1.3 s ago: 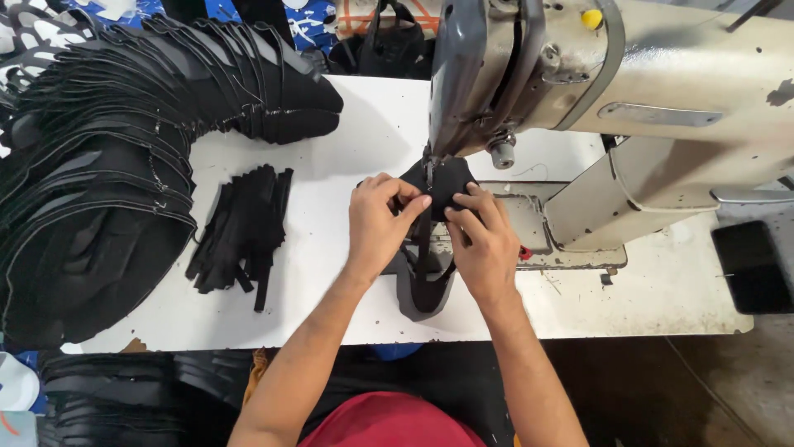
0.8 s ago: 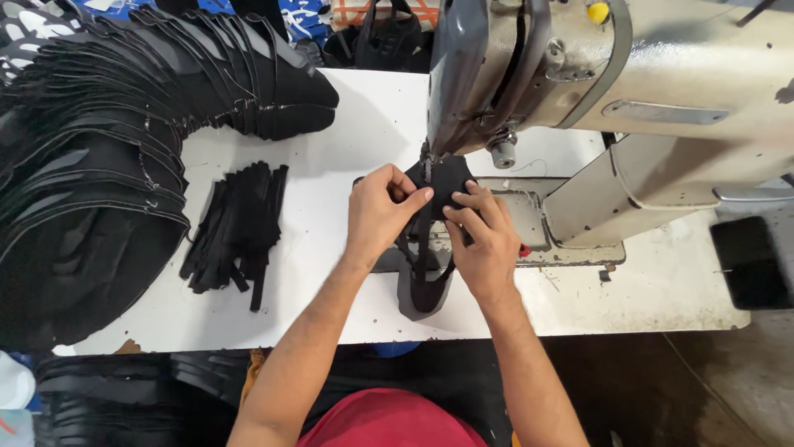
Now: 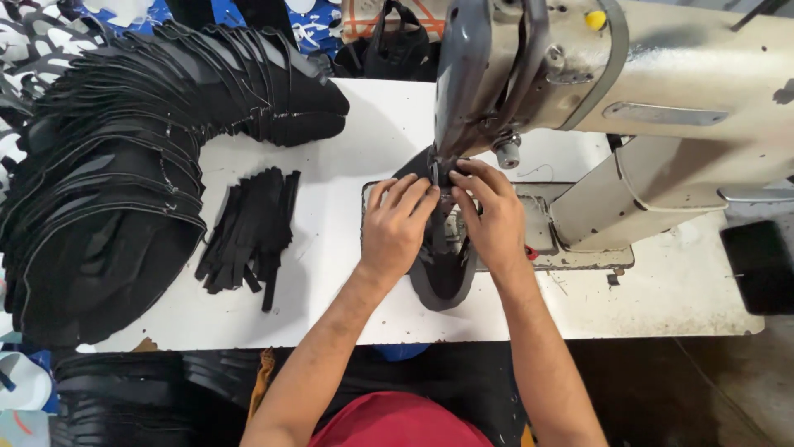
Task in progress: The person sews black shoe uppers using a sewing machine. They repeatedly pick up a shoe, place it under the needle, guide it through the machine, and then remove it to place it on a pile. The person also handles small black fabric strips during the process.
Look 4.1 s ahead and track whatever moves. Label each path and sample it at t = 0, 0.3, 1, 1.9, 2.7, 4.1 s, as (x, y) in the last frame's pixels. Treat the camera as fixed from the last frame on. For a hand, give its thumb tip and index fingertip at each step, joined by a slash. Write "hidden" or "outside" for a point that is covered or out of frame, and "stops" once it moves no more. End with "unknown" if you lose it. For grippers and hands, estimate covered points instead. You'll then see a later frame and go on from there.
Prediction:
black shoe upper with fabric strip: (440, 233) (444, 236) (436, 241) (422, 204) (427, 201) (416, 153)
left hand: (426, 203)/(433, 189) (427, 202)/(435, 191) (412, 172)/(420, 164) (383, 201)/(372, 197) (399, 230)/(401, 228) (406, 188)/(408, 164)
right hand: (458, 193)/(457, 175) (626, 201)/(657, 175) (628, 251)/(676, 213) (657, 229)/(702, 195) (608, 215)/(667, 185) (450, 275)/(450, 265)

